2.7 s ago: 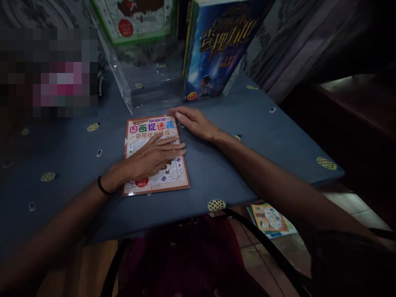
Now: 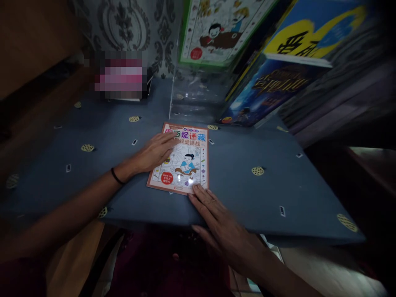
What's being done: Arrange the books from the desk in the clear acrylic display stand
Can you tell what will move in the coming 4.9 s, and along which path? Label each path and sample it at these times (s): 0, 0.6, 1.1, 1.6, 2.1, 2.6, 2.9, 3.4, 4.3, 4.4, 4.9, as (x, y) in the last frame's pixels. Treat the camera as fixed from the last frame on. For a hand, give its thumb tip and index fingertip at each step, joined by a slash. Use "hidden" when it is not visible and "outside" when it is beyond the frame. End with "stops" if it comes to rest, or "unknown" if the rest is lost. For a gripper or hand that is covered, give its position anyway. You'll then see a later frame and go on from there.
orange-bordered picture puzzle book: (181, 158) (180, 158) (189, 149) (200, 139) (204, 132) (222, 103) outside hidden outside outside outside
left hand: (171, 150)/(180, 142) (170, 137)/(169, 125) (176, 128)/(177, 119) (168, 131)/(175, 124) (168, 126)/(177, 107) (183, 81)/(193, 70) unknown
right hand: (196, 223)/(188, 194) (197, 183)/(191, 167) (215, 155)/(211, 138) (244, 134)/(227, 120) (259, 135)/(244, 129) (288, 92)/(269, 93) unknown

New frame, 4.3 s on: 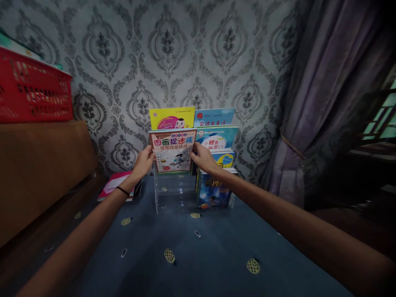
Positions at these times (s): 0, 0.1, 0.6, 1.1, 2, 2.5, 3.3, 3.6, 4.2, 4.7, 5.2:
pink picture puzzle book: (116, 185) (116, 185) (116, 185) (116, 185) (116, 185) (116, 185) (116, 185) (116, 185) (116, 185) (118, 186) (114, 193)
left hand: (157, 153)/(158, 151) (156, 153)/(157, 152) (154, 153)/(155, 152) (155, 152)/(156, 154) (155, 150)/(156, 152) (155, 153)/(156, 153) (152, 158)/(153, 155) (145, 179)/(148, 179) (128, 197)/(129, 188) (124, 197)/(127, 193) (119, 205)/(124, 204)
right hand: (190, 152)/(187, 147) (189, 153)/(186, 147) (188, 153)/(188, 146) (188, 152)/(187, 150) (181, 161)/(179, 152) (179, 166)/(175, 158) (180, 170)/(174, 163) (170, 203)/(163, 198) (165, 234)/(159, 236) stops

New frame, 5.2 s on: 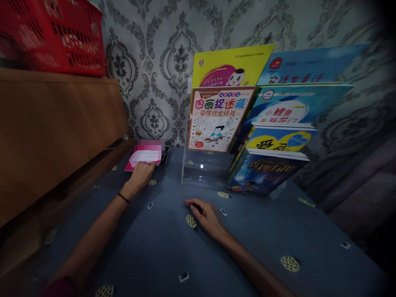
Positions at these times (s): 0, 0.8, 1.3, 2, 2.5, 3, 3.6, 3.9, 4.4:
pink picture puzzle book: (144, 157) (166, 219) (191, 240) (191, 236) stops
left hand: (148, 169)/(152, 168) (167, 192)/(171, 186) (158, 186)/(161, 189) (161, 209)/(163, 204) (161, 210)/(163, 204) (162, 209)/(164, 204) (129, 255)/(151, 246) (133, 252)/(154, 240) (139, 235)/(157, 222)
right hand: (190, 205)/(183, 204) (186, 211)/(185, 197) (204, 201)/(200, 195) (155, 278)/(147, 266) (152, 279)/(143, 262) (154, 267)/(144, 254) (155, 261)/(147, 257) (155, 260)/(146, 256) (155, 262)/(144, 253)

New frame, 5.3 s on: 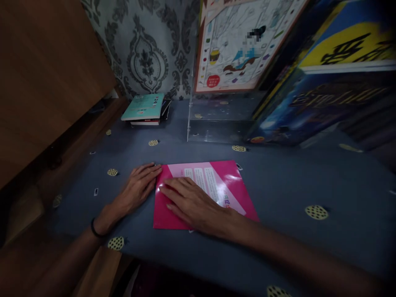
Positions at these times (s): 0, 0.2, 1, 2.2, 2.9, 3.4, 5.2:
left hand: (155, 179)/(165, 169) (157, 180)/(165, 170) (158, 182)/(165, 170) (157, 181)/(164, 170) (158, 183)/(164, 170) (159, 182)/(163, 170) (241, 213)/(259, 215)
right hand: (165, 204)/(158, 192) (161, 196)/(160, 171) (161, 196)/(164, 169) (172, 191)/(175, 169) (200, 187)/(202, 168) (236, 170)/(223, 161) (242, 167)/(229, 168)

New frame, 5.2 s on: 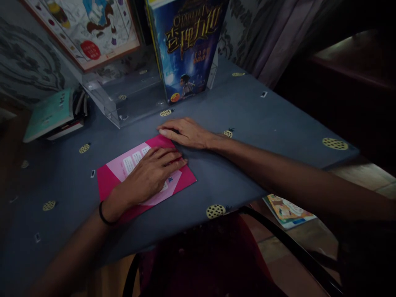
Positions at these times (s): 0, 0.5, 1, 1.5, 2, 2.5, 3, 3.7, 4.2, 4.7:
pink picture puzzle book: (144, 176) (144, 176) (144, 176) (138, 152) (130, 177) (145, 184) (138, 187) stops
left hand: (174, 170)/(188, 163) (177, 185)/(195, 177) (180, 192)/(200, 176) (126, 156)/(150, 143) (64, 127)/(61, 114) (103, 161)/(108, 150) (105, 162)/(115, 161) (102, 165)/(113, 162) (101, 166)/(112, 162) (104, 163)/(115, 159)
right hand: (159, 132)/(157, 137) (158, 134)/(156, 138) (159, 138)/(155, 140) (163, 112)/(155, 138) (154, 148)/(145, 150) (150, 165)/(169, 162) (128, 175)/(129, 171) (116, 176)/(111, 166) (137, 167)/(129, 154) (148, 131)/(144, 132)

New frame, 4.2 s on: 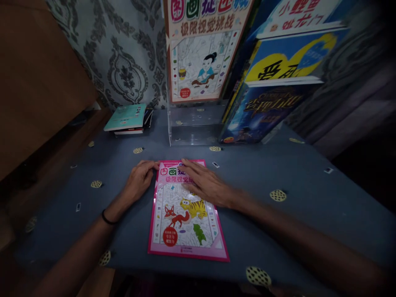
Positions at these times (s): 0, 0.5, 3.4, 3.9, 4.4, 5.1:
left hand: (151, 170)/(160, 171) (155, 169)/(163, 169) (197, 285)/(216, 274) (197, 295)/(213, 273) (148, 281)/(162, 258) outside/(224, 276)
right hand: (182, 185)/(176, 170) (207, 160)/(198, 158) (207, 157)/(206, 166) (205, 161)/(201, 165) (205, 166)/(198, 164) (192, 184)/(189, 170)

